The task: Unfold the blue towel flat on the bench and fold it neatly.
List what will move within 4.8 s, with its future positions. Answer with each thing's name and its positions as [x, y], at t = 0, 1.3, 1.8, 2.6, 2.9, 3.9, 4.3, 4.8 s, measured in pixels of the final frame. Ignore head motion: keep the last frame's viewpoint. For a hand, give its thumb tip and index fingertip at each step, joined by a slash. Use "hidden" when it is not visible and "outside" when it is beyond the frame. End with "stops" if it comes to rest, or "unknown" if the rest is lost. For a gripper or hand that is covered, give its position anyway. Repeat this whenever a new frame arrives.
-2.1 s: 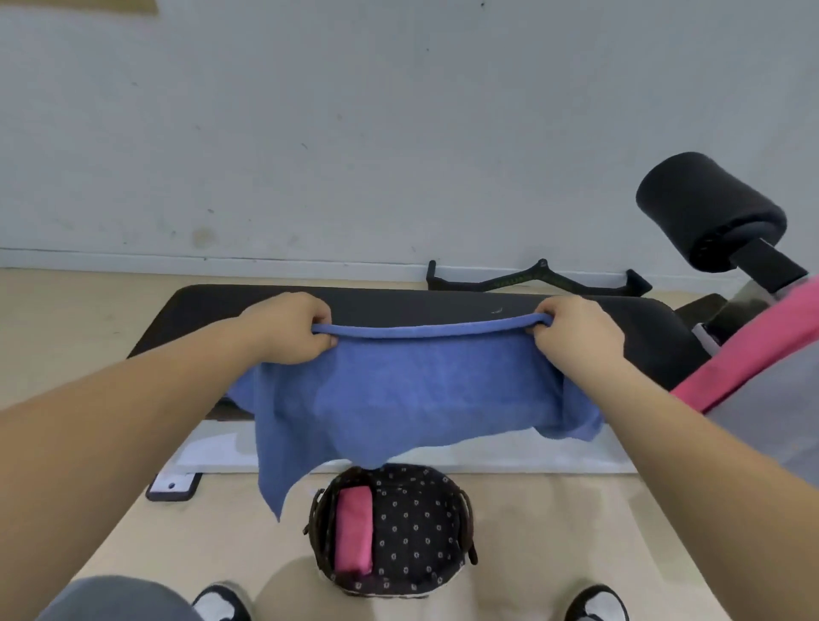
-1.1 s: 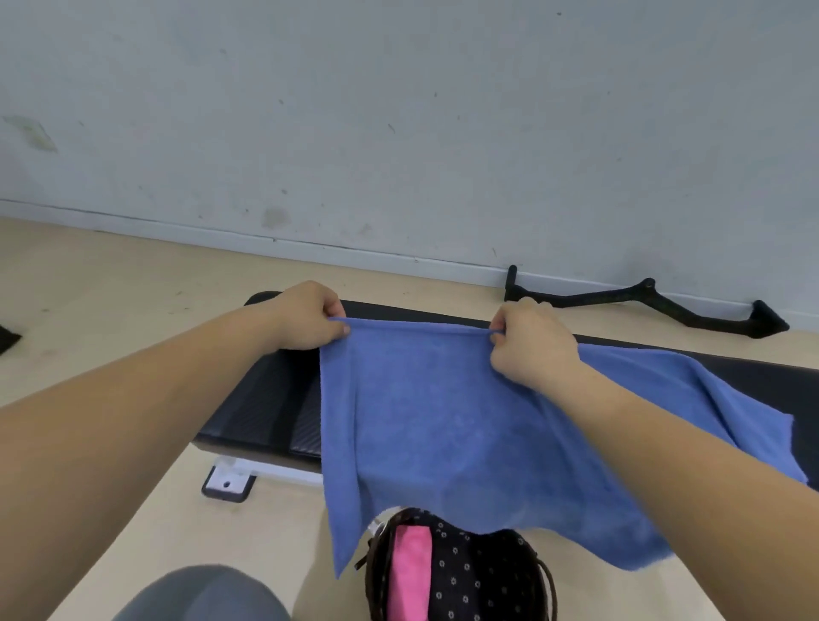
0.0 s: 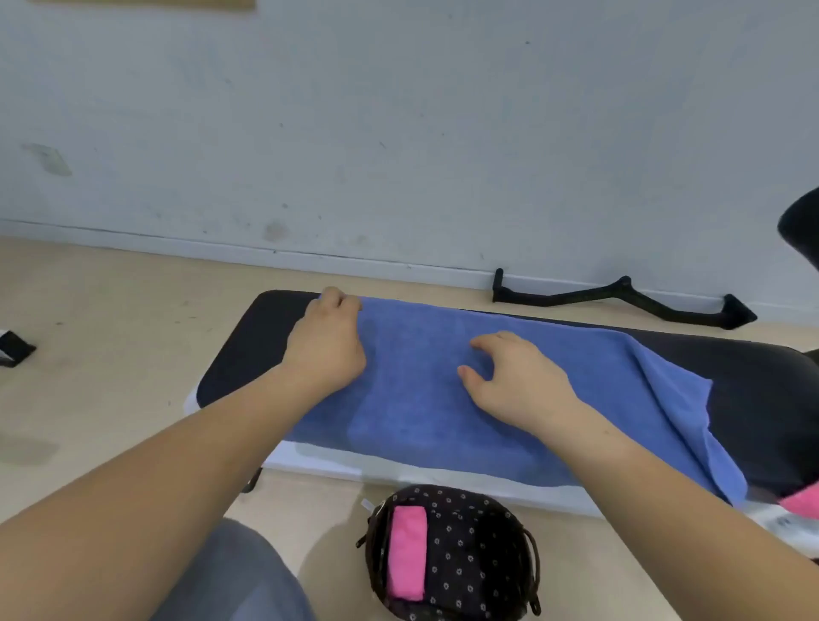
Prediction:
blue towel: [493, 416] [571, 422] [528, 342] [524, 377] [490, 376] [465, 392] [438, 401] [407, 409]
left hand: [346, 334]/[351, 308] [690, 312]/[695, 319] [697, 360]/[691, 340] [772, 397]/[742, 429] [580, 379]/[588, 393] [446, 373]/[445, 391] [384, 348]/[387, 369] [330, 376]/[320, 391]
right hand: [463, 365]/[473, 342] [730, 444]/[730, 446] [780, 458]/outside [726, 448]/[787, 448] [657, 399]/[651, 382] [516, 290]/[506, 292] [387, 256]/[378, 260] [342, 284]/[334, 294]

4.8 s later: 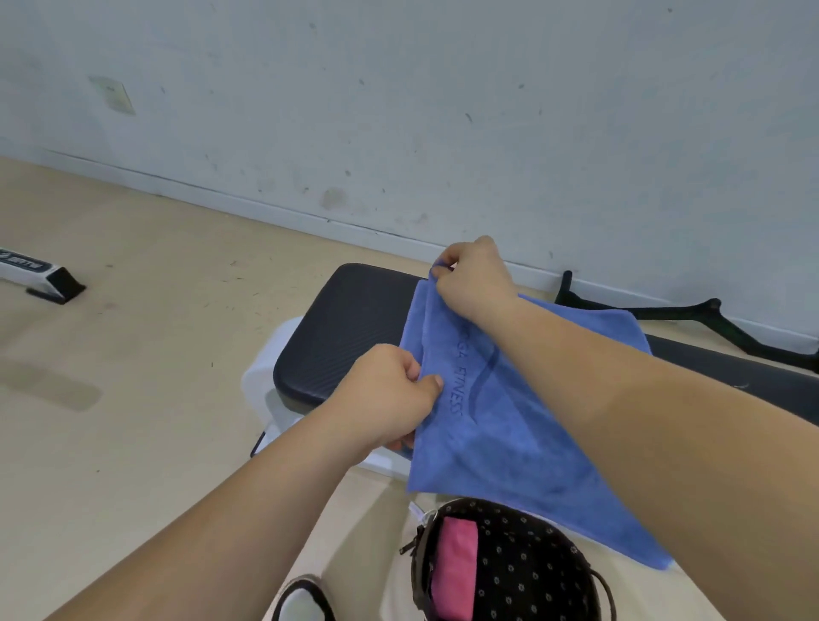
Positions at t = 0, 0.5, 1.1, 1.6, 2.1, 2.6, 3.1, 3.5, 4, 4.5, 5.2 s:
blue towel: [518, 429] [518, 427] [678, 480] outside [712, 552] [679, 558] [674, 524] [661, 495] [630, 448] [641, 436] [657, 427]
left hand: [433, 376]/[422, 392] [450, 393]/[411, 384] [573, 494]/[569, 480] [808, 595]/outside [643, 509]/[584, 507] [554, 467]/[544, 459] [550, 411]/[538, 410] [546, 353]/[541, 357] [543, 309]/[547, 317] [571, 342]/[563, 310] [566, 518]/[617, 433]
right hand: [442, 268]/[433, 278] [456, 287]/[465, 286] [707, 368]/[718, 390] outside outside outside outside outside [748, 368]/[757, 360] [703, 346]/[700, 316] [650, 508]/[667, 480]

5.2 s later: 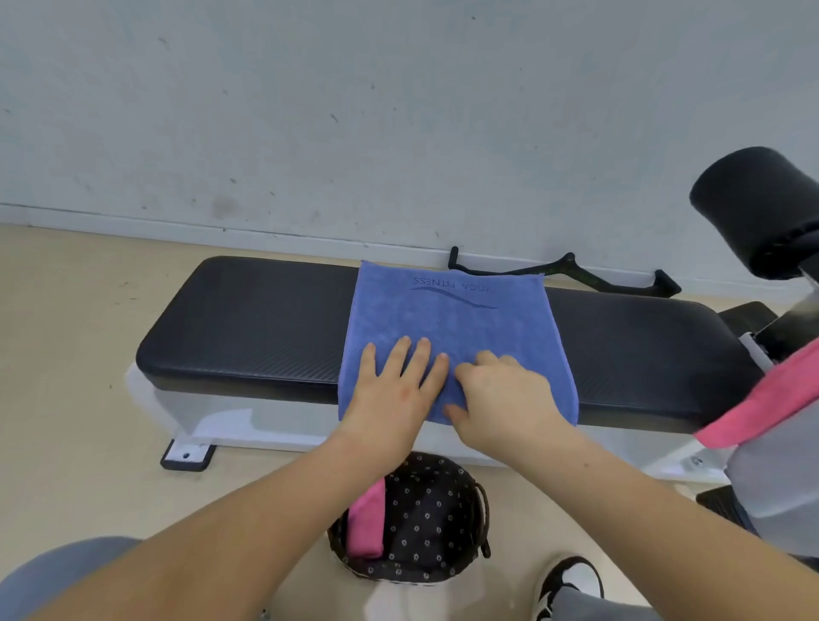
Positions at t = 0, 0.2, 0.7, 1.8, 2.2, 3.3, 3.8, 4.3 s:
blue towel: [454, 339] [456, 341] [454, 337] [457, 350] [464, 372] [456, 342] [441, 337] [439, 333]
left hand: [405, 425]/[431, 352] [423, 399]/[423, 393] [417, 411]/[421, 395] [344, 374]/[352, 389] [345, 357]/[362, 362] [376, 309]/[355, 309] [375, 291]/[366, 306] [384, 266]/[374, 286]
right hand: [445, 396]/[462, 376] [448, 438]/[467, 393] [453, 391]/[476, 399] [567, 420]/[548, 432] [589, 372]/[591, 389] [540, 307]/[548, 292] [446, 345]/[448, 310] [422, 367]/[425, 337]

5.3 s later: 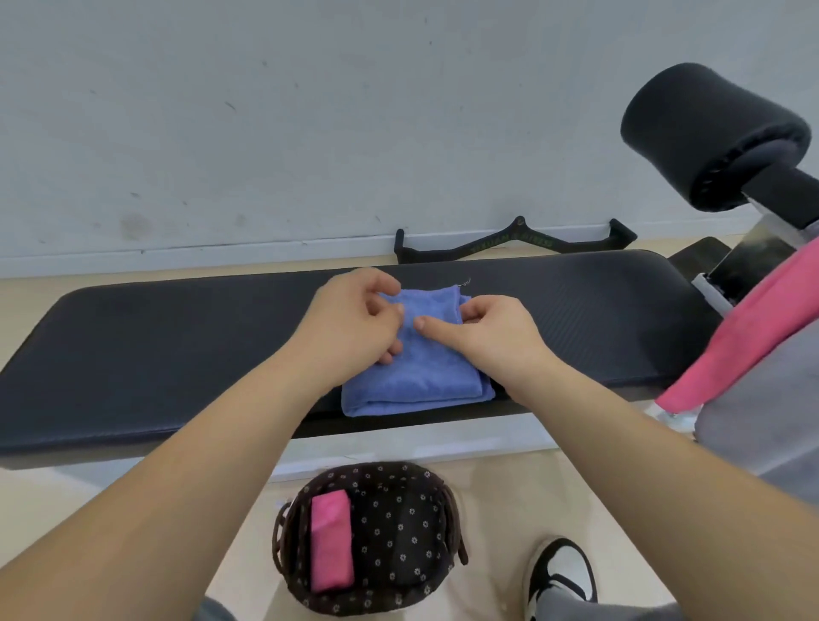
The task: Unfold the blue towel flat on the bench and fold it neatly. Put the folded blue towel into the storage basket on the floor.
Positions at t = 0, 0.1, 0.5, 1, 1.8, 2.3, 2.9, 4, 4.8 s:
blue towel: [417, 356] [412, 352] [422, 346] [368, 356] [408, 329] [416, 383] [360, 550] [365, 528] [371, 521]
left hand: [391, 303]/[400, 291] [372, 306]/[371, 298] [397, 333]/[365, 367] [358, 336]/[341, 335] [458, 351]/[423, 326] [437, 379]/[417, 368] [370, 539]/[376, 506] [336, 541]/[345, 528] [352, 563]/[369, 519]
right hand: [422, 324]/[467, 340] [435, 325]/[465, 341] [462, 311]/[470, 322] [373, 378]/[381, 314] [457, 328]/[465, 351] [434, 340]/[440, 357] [372, 556]/[364, 542] [372, 553]/[364, 533] [387, 543]/[377, 536]

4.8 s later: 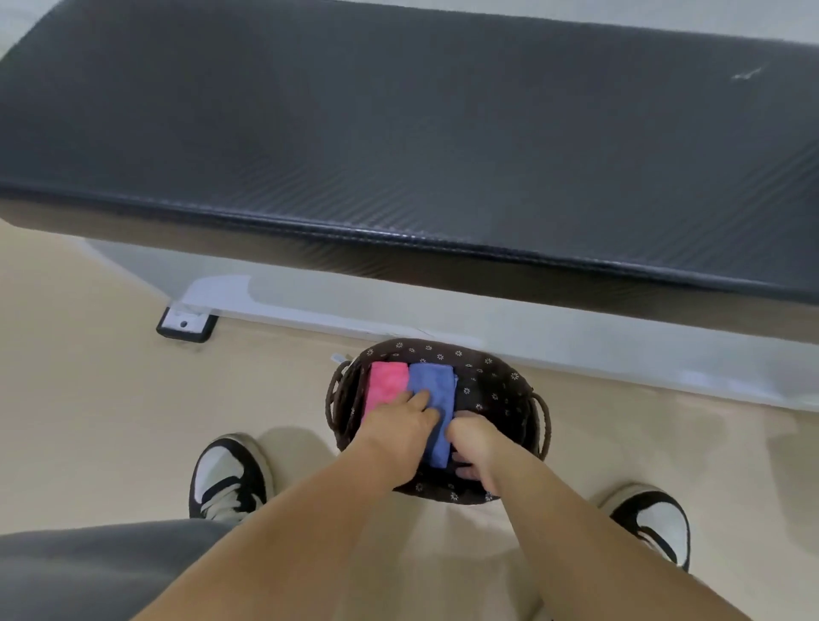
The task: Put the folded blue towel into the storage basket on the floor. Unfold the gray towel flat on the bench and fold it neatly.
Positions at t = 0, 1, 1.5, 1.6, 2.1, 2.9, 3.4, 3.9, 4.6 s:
gray towel: outside outside outside outside outside hidden outside outside [388, 183]
left hand: [410, 444]/[435, 405] [435, 442]/[451, 412] outside unknown
right hand: [452, 436]/[441, 425] [466, 407]/[482, 440] outside unknown

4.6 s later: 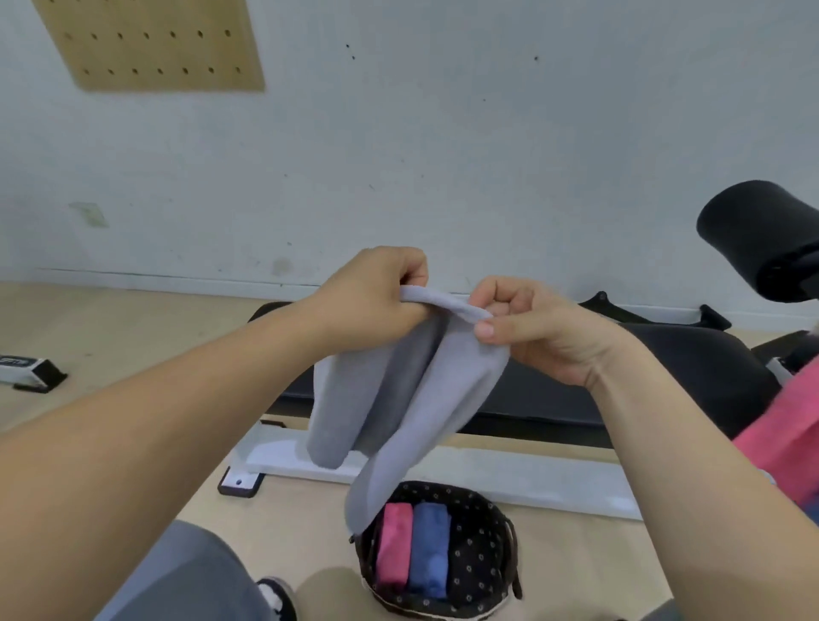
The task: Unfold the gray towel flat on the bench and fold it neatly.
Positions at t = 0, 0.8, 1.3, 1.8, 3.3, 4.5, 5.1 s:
gray towel: [403, 384] [436, 419] [454, 395] [467, 386] [417, 385] [416, 370] [512, 403]
left hand: [424, 300]/[406, 298] [369, 319]/[357, 325] [365, 342]/[369, 345] [384, 318]/[366, 331] [311, 305]/[305, 310] [503, 363]/[503, 355] [615, 304]/[613, 291]
right hand: [474, 335]/[476, 315] [518, 405]/[535, 389] [601, 349]/[581, 348] [562, 322]/[558, 303] [427, 302]/[429, 307] [597, 354]/[610, 354] [669, 361]/[669, 366]

